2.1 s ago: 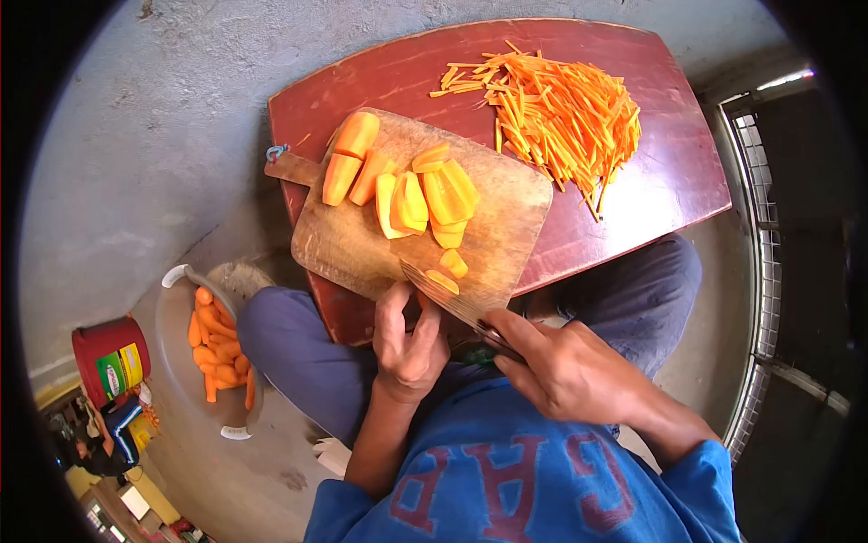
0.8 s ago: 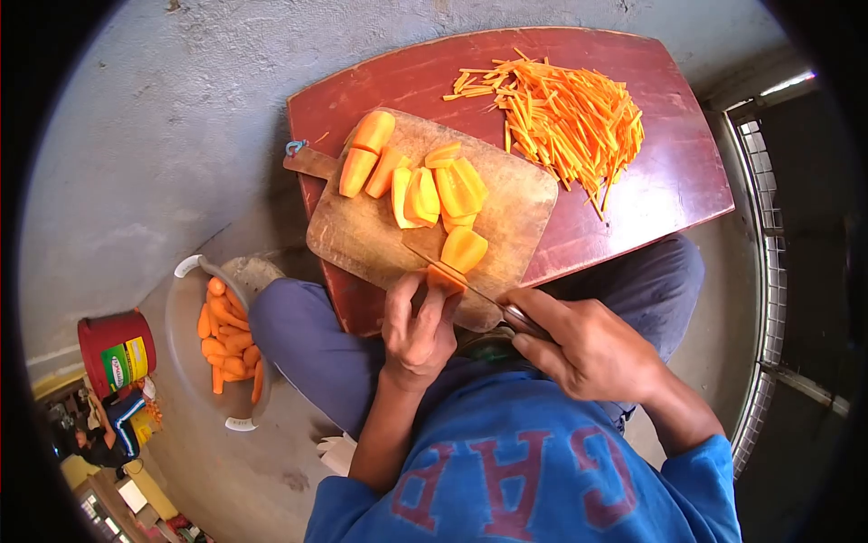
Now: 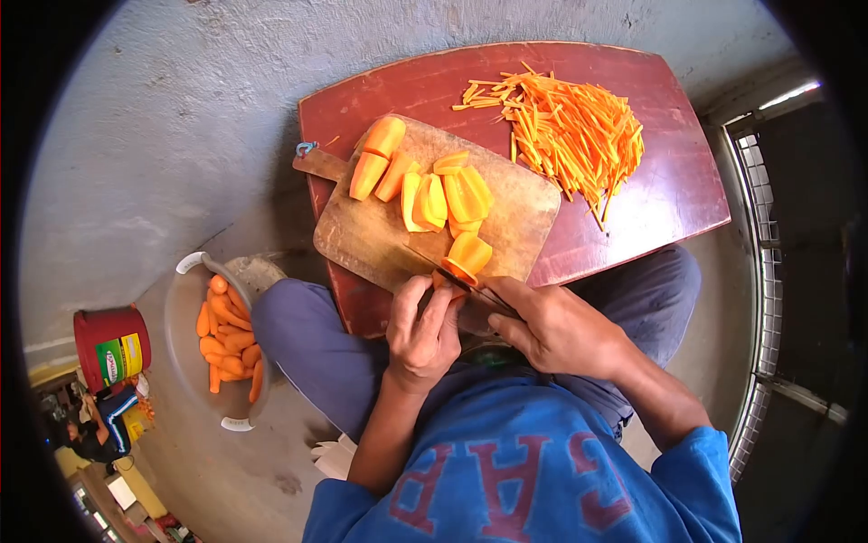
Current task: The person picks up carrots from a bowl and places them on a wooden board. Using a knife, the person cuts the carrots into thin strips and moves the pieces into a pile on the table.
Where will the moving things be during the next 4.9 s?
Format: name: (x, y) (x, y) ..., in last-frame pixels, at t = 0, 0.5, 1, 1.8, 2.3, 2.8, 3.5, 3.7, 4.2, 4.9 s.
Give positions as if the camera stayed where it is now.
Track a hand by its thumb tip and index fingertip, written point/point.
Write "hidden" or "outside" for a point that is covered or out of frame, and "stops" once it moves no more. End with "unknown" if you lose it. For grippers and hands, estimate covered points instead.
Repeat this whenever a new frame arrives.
kitchen knife: (475, 288) (478, 316) (469, 291) (454, 295) (475, 311) (452, 295) (479, 316) (480, 317) (483, 326) (454, 296)
left hand: (449, 296)/(448, 280) (443, 299)/(444, 286) (453, 297)/(445, 282) (442, 301)/(439, 289) (445, 295)/(441, 285) (434, 300)/(437, 287) (431, 302)/(435, 289) (432, 302)/(436, 289) (432, 304)/(437, 291) (439, 300)/(435, 287)
right hand: (495, 325)/(491, 290) (518, 371)/(505, 318) (500, 340)/(497, 307) (485, 340)/(474, 301) (504, 362)/(495, 317) (483, 339)/(476, 307) (505, 365)/(505, 332) (510, 370)/(499, 326) (509, 377)/(503, 335) (471, 331)/(462, 295)

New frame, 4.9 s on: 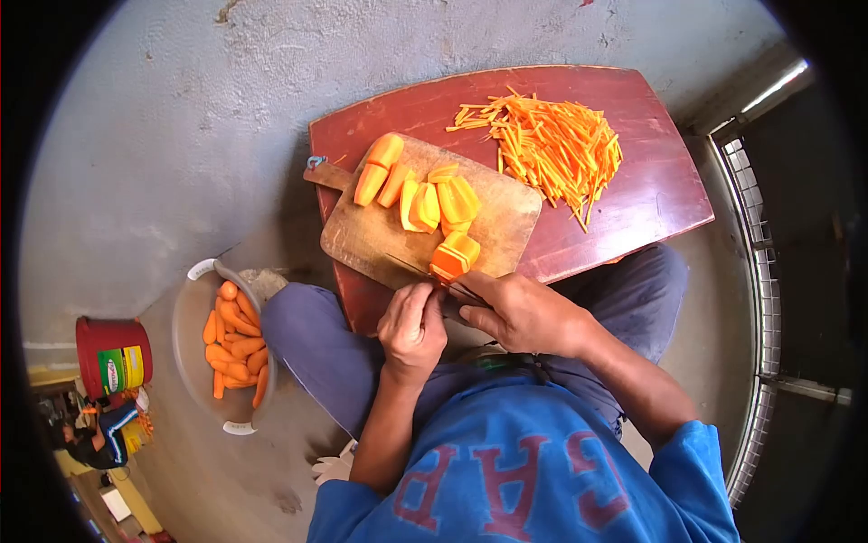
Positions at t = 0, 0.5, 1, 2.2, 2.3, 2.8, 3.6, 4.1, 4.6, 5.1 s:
kitchen knife: (448, 285) (529, 256) (521, 287) (518, 300) (513, 292) (497, 259) (496, 245) (534, 226) (514, 267) (516, 276)
thick carrot chunk: (449, 263) (450, 263) (444, 274) (428, 290) (425, 289) (451, 284) (457, 280) (459, 215) stops
small bunch of carrot slices: (462, 246) (462, 246) (462, 246) (462, 246) (462, 246) (437, 209) (448, 217) (467, 178) (469, 160) (469, 160)
stack of broad carrot slices: (457, 200) (457, 200) (457, 200) (457, 200) (457, 200) (457, 200) (464, 189) (481, 163) (492, 151) (492, 151)
left hand: (435, 292)/(431, 278) (449, 286)/(440, 237) (456, 290)/(430, 253) (436, 296)/(415, 276) (434, 295)/(412, 276) (461, 285)/(441, 262) (465, 298)/(452, 258) (461, 234)/(455, 200) (401, 231)/(384, 192) (412, 219)/(393, 179)
right hand: (464, 316)/(455, 285) (552, 301)/(542, 277) (533, 318)/(525, 312) (547, 335)/(532, 312) (546, 326)/(526, 294) (528, 292)/(511, 267) (525, 268)/(511, 247) (561, 272)/(554, 241) (547, 309)/(531, 275) (547, 319)/(533, 283)

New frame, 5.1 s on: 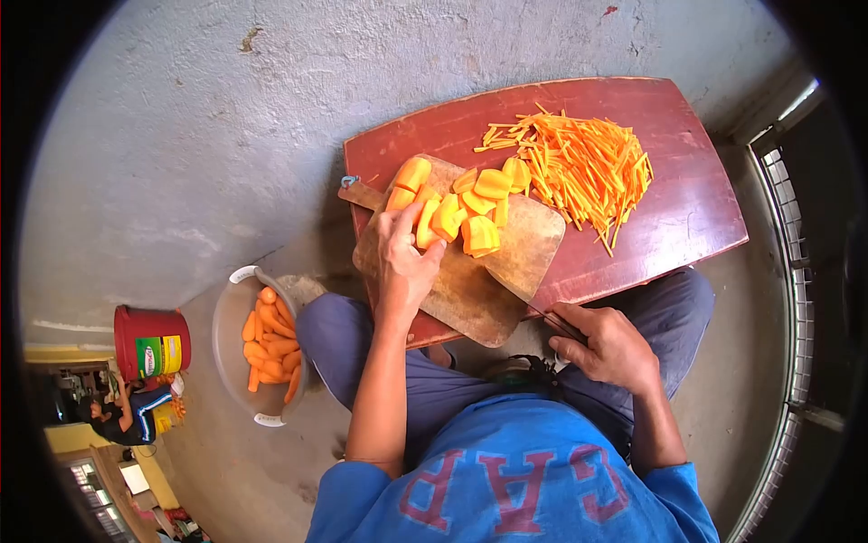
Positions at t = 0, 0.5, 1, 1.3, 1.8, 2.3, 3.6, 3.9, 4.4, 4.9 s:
kitchen knife: (530, 303) (529, 306) (530, 306) (528, 300) (530, 304) (516, 318) (493, 296) (504, 305) (493, 308) (495, 305)
tapered carrot chunk: (399, 200) (399, 200) (399, 201) (399, 202) (445, 286) (459, 280) (469, 282) stops
long carrot slab: (426, 223) (423, 225) (444, 200) stops
left hand: (437, 241)/(418, 203) (420, 243)/(415, 219) (416, 196)/(416, 179) (403, 211)/(395, 178) (447, 297)/(439, 265) (463, 288)/(460, 265) (465, 293)/(469, 280) (461, 296)/(464, 283) (464, 296)/(466, 283) (456, 299)/(463, 285)
right hand: (557, 347)/(547, 311) (553, 353)/(548, 316) (551, 354)/(548, 320) (554, 349)/(553, 320) (554, 348)/(554, 324) (532, 359)/(530, 322) (511, 334)/(511, 310) (525, 350)/(521, 317) (517, 352)/(513, 317) (515, 348)/(511, 313)

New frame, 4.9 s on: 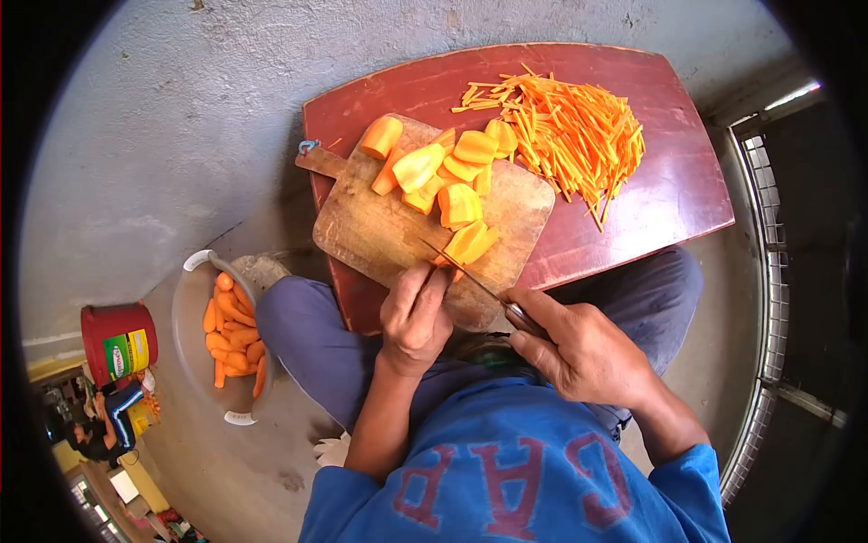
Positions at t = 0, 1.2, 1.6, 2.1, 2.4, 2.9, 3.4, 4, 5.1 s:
kitchen knife: (488, 292) (486, 296) (467, 278) (478, 291) (473, 279) (474, 293) (465, 278) (474, 295) (464, 288)
right hand: (513, 342)/(507, 302) (516, 349)/(507, 306) (485, 312)/(480, 282) (504, 340)/(504, 312) (494, 314)/(493, 289) (501, 343)/(498, 308) (485, 315)/(483, 289) (503, 346)/(496, 306) (489, 331)/(490, 302)

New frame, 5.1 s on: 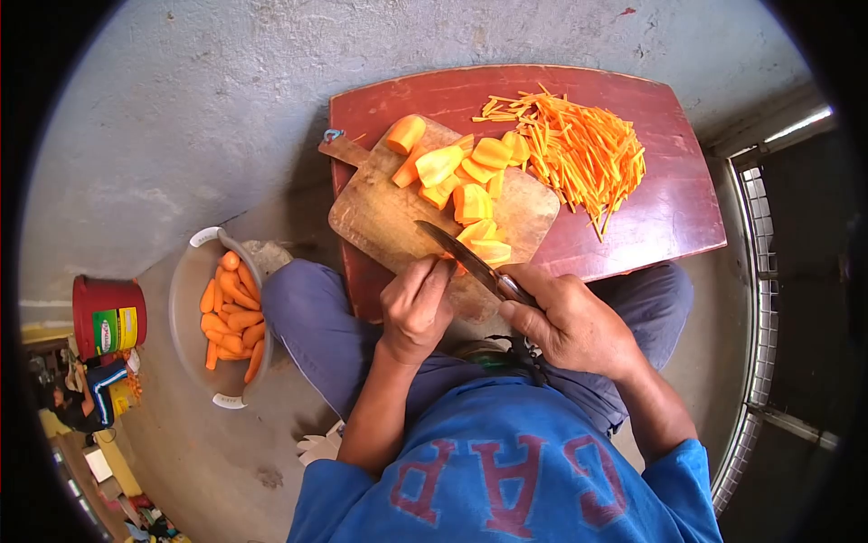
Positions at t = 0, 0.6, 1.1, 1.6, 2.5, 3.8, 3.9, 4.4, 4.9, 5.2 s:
kitchen knife: (481, 271) (475, 268) (485, 274) (488, 276) (484, 278) (494, 275) (495, 284) (472, 282) (467, 284) (474, 280)
left hand: (437, 270)/(449, 259) (449, 264)/(449, 258) (446, 267)/(449, 259) (449, 267)/(449, 258) (439, 272)/(449, 261) (436, 268)/(439, 257) (433, 264)/(433, 252) stops
right hand: (502, 312)/(504, 288) (498, 304)/(496, 283) (505, 317)/(504, 289) (509, 319)/(507, 294) (503, 323)/(501, 295) (511, 318)/(513, 298) (513, 325)/(513, 306) (490, 324)/(491, 301) (481, 324)/(481, 297) (490, 321)/(488, 295)

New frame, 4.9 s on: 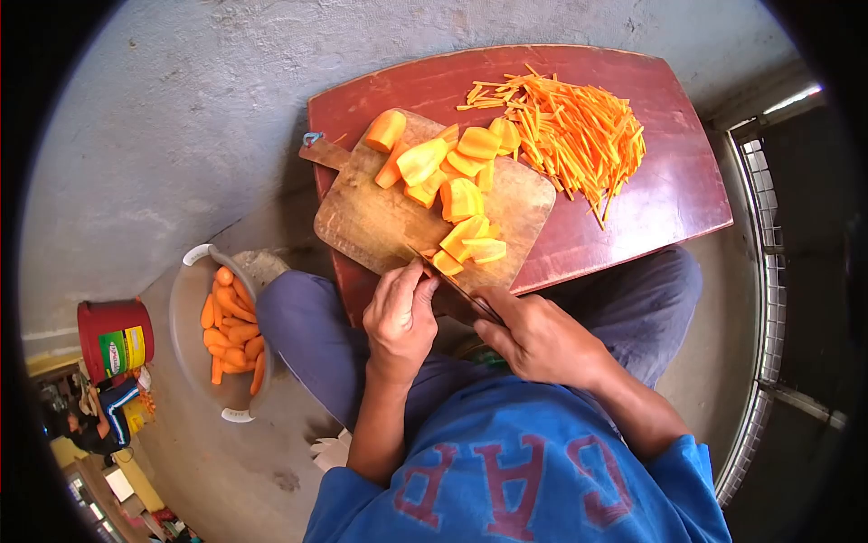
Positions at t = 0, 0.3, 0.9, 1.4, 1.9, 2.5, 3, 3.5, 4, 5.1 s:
kitchen knife: (460, 289) (466, 287) (472, 295) (450, 278) (512, 263) (510, 290) (497, 291) (497, 282) (503, 298) (501, 293)
tapered carrot chunk: (427, 271) (430, 270) (427, 270) (427, 264) (440, 257) (417, 246) (428, 254) (426, 234) (428, 225) (428, 220)
left hand: (430, 278)/(421, 260) (428, 279)/(420, 261) (421, 280)/(417, 258) (427, 277)/(416, 258) (459, 272)/(428, 228) (423, 269)/(415, 224) (437, 278)/(422, 234) (438, 246)/(425, 219) (439, 247)/(420, 209) (415, 184)/(425, 154)
right hand: (477, 332)/(476, 301) (485, 329)/(483, 300) (497, 339)/(493, 309) (470, 317)/(472, 295) (534, 309)/(521, 289) (531, 335)/(527, 308) (514, 332)/(509, 300) (524, 333)/(518, 293) (534, 352)/(528, 313) (526, 349)/(522, 305)

